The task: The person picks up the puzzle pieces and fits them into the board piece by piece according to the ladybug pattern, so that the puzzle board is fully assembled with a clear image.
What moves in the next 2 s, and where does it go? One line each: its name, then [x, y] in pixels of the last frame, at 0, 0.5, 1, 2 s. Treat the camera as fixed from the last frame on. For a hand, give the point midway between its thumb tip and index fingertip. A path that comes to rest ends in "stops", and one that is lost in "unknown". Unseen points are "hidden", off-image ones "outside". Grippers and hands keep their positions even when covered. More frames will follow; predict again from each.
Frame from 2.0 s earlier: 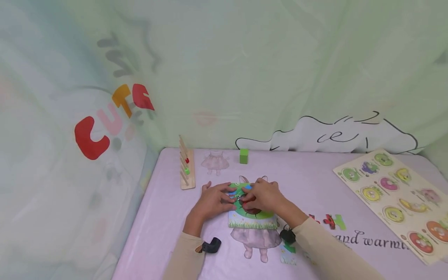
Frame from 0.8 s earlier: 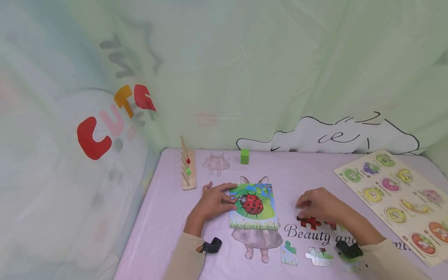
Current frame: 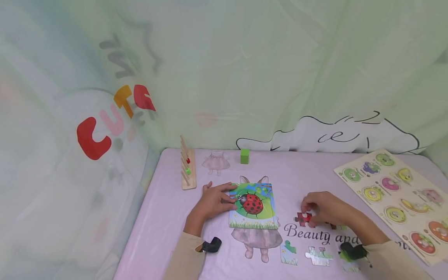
red ladybug-body puzzle piece: [304, 219] [303, 215] [302, 213] [289, 208]
right hand: [315, 220] [311, 215] [310, 212] [298, 204]

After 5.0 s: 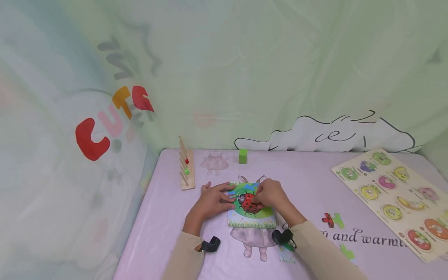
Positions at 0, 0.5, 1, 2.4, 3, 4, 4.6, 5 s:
left hand: [246, 204] [256, 201] stops
right hand: [265, 200] [267, 200] [264, 200] [264, 205] [265, 205] [296, 203] [335, 217] [336, 220]

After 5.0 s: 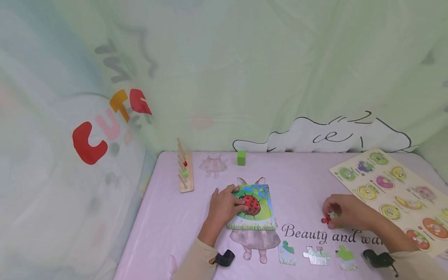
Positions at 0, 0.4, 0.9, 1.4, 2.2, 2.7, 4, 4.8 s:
red and green puzzle piece: [330, 218] [319, 212] [294, 204] [274, 204] [262, 205] stops
right hand: [335, 220] [321, 212] [303, 201] [286, 201] [278, 202] [276, 203] [277, 204] [274, 203]

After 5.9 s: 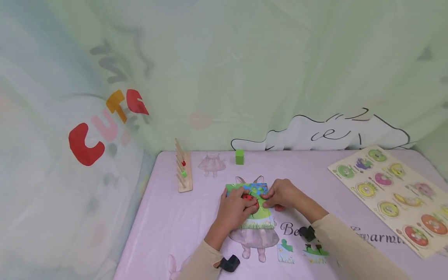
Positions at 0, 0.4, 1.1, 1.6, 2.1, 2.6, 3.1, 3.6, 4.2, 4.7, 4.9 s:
blue and green corner puzzle piece: [286, 252] [286, 252] [286, 252] [286, 252] [285, 251] [283, 252] [283, 251] [281, 248] [273, 235] [258, 218] [251, 211]
left hand: [267, 203] [253, 202] [244, 203] stops
right hand: [274, 204] [273, 204] [275, 204] [287, 229] [292, 241] [292, 242] [292, 241] [294, 240] [288, 229] [265, 211] [260, 205]

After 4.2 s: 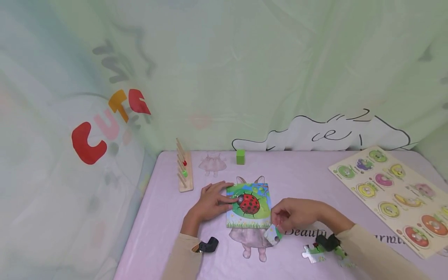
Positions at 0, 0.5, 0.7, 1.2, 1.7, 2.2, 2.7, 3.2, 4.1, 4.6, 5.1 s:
blue and green corner puzzle piece: [274, 235] [259, 218] [251, 211] [242, 209] [239, 211] stops
left hand: [246, 202] [246, 200] [247, 199] [247, 196] [248, 197] [248, 198] [248, 200] [245, 214] stops
right hand: [289, 229] [266, 210] [260, 204] [253, 204] [252, 206] [252, 207] [251, 212] [252, 214] [252, 213] [253, 213] [269, 212]

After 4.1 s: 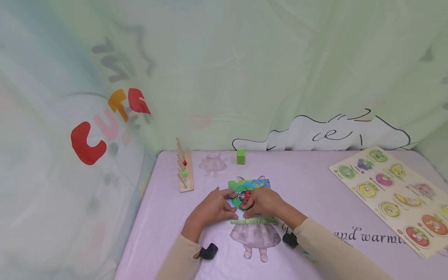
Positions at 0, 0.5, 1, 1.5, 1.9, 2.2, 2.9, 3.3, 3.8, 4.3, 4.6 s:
green and white edge puzzle piece: [315, 253] [315, 253] [315, 253] [315, 253] [315, 254] [312, 249] [309, 240] [305, 233] [301, 222] [278, 200] [267, 201]
right hand: [253, 213] [254, 213] [270, 213] [302, 232] [314, 246] [313, 244] [314, 235] [311, 227] [303, 215] [285, 194] [279, 195]

